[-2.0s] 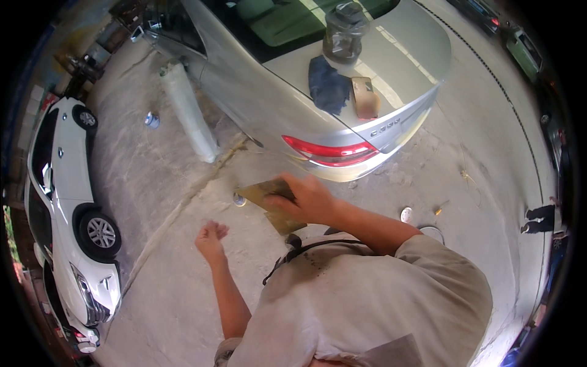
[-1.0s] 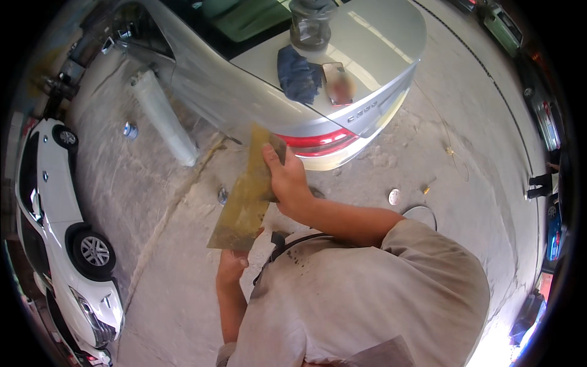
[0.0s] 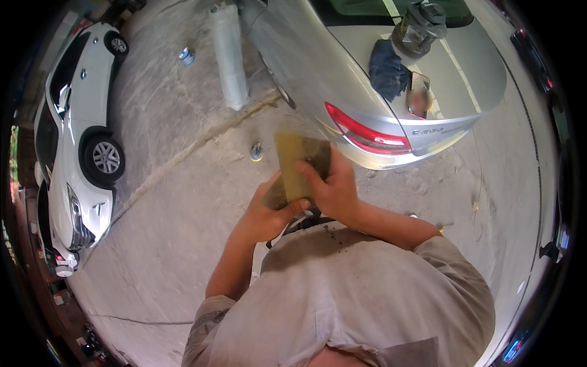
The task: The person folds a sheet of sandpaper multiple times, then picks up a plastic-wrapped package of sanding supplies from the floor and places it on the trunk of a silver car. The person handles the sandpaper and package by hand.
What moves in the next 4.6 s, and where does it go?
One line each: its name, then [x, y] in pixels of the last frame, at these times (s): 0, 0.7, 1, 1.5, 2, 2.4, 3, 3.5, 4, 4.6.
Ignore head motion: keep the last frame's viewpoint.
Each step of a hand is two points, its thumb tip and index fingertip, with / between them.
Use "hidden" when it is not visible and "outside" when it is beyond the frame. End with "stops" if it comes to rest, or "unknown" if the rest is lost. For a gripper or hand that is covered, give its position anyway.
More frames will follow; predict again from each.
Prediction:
yellowish plastic putty spreader with dark edge: [302, 165] [298, 158] [286, 176] [296, 165] [327, 152] [319, 154] [320, 150] [307, 152] [308, 155] [259, 200]
yellowish putty-smeared plastic spreader: [276, 195] [282, 194] [298, 205] [306, 198] [322, 190] [314, 190] [283, 160] [278, 174] [289, 181] [236, 163]
left hand: [308, 202]/[308, 177] [309, 201]/[307, 191] [287, 194]/[284, 186] [214, 155]/[219, 161] [262, 228]/[262, 219] [264, 241]/[266, 232] [267, 158]/[270, 149] [253, 165]/[255, 154] [275, 175]/[277, 167] [221, 142]/[235, 123]
right hand: [298, 167]/[303, 152] [296, 160]/[311, 146] [285, 183]/[303, 167] [295, 172]/[309, 155] [325, 144]/[333, 135] [322, 145]/[330, 133] [329, 131]/[317, 133] [314, 133]/[299, 140] [313, 131]/[298, 135] [281, 206]/[262, 192]

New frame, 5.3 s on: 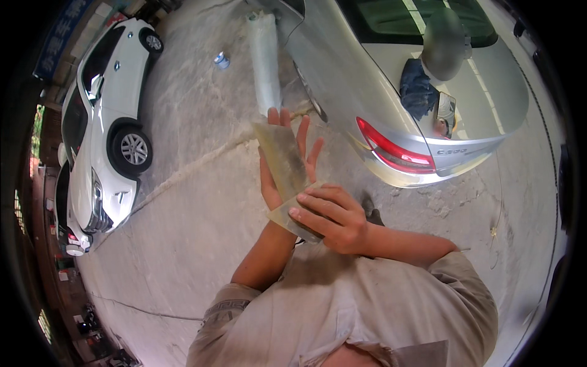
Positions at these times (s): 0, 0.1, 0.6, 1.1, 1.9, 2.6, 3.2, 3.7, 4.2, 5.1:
yellowish plastic putty spreader with dark edge: [300, 216] [299, 218] [298, 224] [296, 221] [287, 156] [292, 218] [292, 218] [280, 204] [282, 158] [366, 142]
yellowish putty-smeared plastic spreader: [283, 161] [280, 163] [277, 169] [278, 169] [289, 195] [270, 165] [266, 169] [268, 167] [304, 204] [311, 205]
left hand: [259, 147]/[271, 112] [257, 149]/[269, 111] [248, 163]/[258, 108] [246, 158]/[262, 111] [268, 159]/[279, 128] [227, 162]/[254, 118] [214, 188]/[242, 122] [235, 200]/[259, 135] [274, 183]/[287, 140] [304, 175]/[310, 163]
right hand: [311, 222]/[297, 208] [310, 224]/[298, 211] [306, 227]/[295, 216] [304, 227]/[292, 213] [304, 175]/[292, 149] [308, 223]/[295, 211] [307, 219]/[293, 205] [302, 206]/[287, 188] [296, 174]/[289, 148] [374, 120]/[343, 120]

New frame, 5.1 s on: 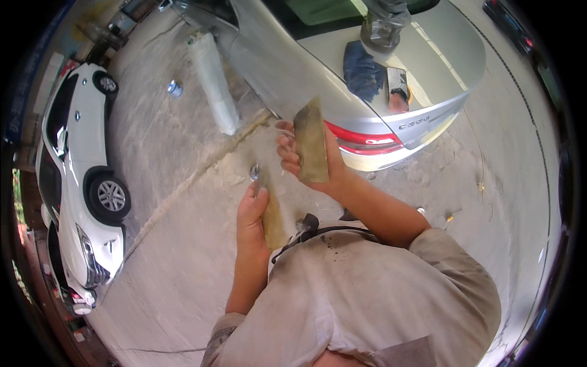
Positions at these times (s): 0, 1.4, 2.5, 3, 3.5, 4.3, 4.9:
yellowish plastic putty spreader with dark edge: [311, 142] [295, 173] [307, 169] [315, 179] [305, 189] [295, 160] hidden
yellowish putty-smeared plastic spreader: [273, 218] [282, 217] [246, 204] [279, 205] [264, 194] [298, 214] [281, 207]
left hand: [258, 191]/[263, 177] [267, 189]/[261, 185] [225, 171]/[232, 168] [263, 175]/[263, 170] [253, 165]/[253, 159] [285, 185]/[278, 180] [265, 178]/[260, 173]
right hand: [313, 117]/[282, 127] [304, 149]/[253, 123] [309, 141]/[271, 148] [333, 140]/[296, 159] [299, 154]/[270, 182] [303, 151]/[267, 149] [287, 186]/[269, 160]

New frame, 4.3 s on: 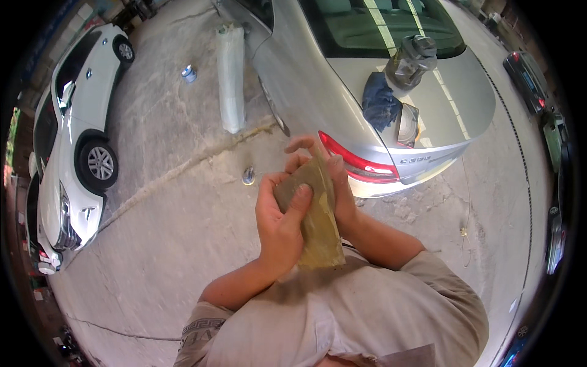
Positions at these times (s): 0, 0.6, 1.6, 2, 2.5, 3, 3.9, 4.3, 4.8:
yellowish plastic putty spreader with dark edge: [322, 165] hidden [330, 174] hidden hidden hidden [200, 191] [190, 145] [188, 99]
yellowish putty-smeared plastic spreader: [311, 217] [295, 207] [319, 227] [296, 224] [281, 211] [254, 208] [183, 204] [190, 173] [192, 113]
left hand: [306, 186]/[297, 181] [288, 176]/[281, 170] [312, 205]/[297, 196] [287, 201]/[276, 194] [272, 183]/[264, 181] [235, 182]/[237, 179] [178, 208]/[173, 203] [193, 163]/[186, 164] [145, 127]/[142, 126]
right hand: [336, 157]/[294, 150] [311, 187]/[291, 161] [354, 146]/[296, 137] [317, 195]/[278, 164] [303, 196]/[278, 171] [265, 196]/[257, 179] [197, 180]/[199, 174] [187, 140]/[189, 139] [190, 94]/[191, 92]

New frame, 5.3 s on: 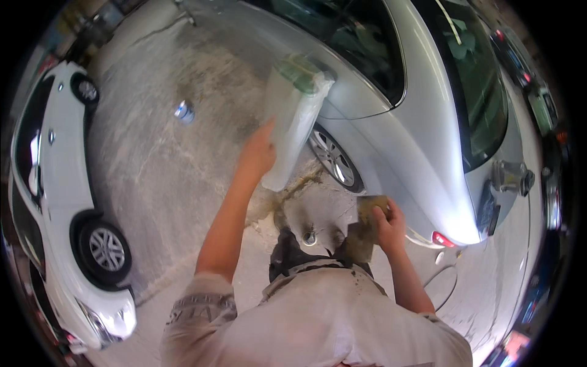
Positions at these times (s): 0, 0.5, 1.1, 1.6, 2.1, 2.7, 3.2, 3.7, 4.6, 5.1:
yellowish plastic putty spreader with dark edge: [371, 217] [372, 259] [356, 273] [341, 290] [322, 298] [354, 316] [344, 310] [323, 279] hidden hidden
yellowish putty-smeared plastic spreader: [359, 244] [344, 272] [332, 291] [322, 310] [303, 316] [343, 336] [331, 330] [319, 291] hidden hidden
long plastic-wrapped package: [293, 119] [288, 124] [230, 201] [242, 246] [264, 255] [334, 257] [321, 263] [279, 230] [201, 243] [168, 142]
left hand: [272, 140]/[271, 117] [305, 85]/[307, 76] [197, 204]/[182, 197] [231, 286]/[197, 265] [260, 308]/[272, 301] [307, 305]/[324, 311] [296, 265]/[289, 250] [267, 265]/[245, 234] [166, 306]/[144, 277] [117, 295]/[113, 289]
right hand: [376, 208]/[378, 199] [378, 255]/[380, 251] [364, 267]/[365, 261] [345, 283]/[347, 278] [326, 290]/[328, 287] [360, 295]/[355, 296] [360, 294]/[344, 291] [326, 273]/[331, 266] [243, 244]/[232, 233] [188, 209]/[175, 204]

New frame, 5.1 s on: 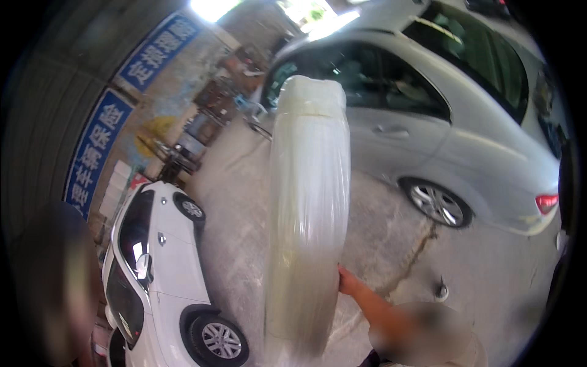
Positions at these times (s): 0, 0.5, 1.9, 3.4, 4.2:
long plastic-wrapped package: [307, 220] [297, 245] [389, 275] [397, 303] [393, 322]
left hand: [239, 351]/[233, 349] [283, 279]/[292, 269] [355, 298]/[364, 290] [355, 290]/[367, 287] [359, 299]/[371, 298]
right hand: [336, 263]/[322, 263] [355, 278]/[349, 253] [409, 279]/[405, 270] [432, 292]/[422, 287] [432, 307]/[421, 301]

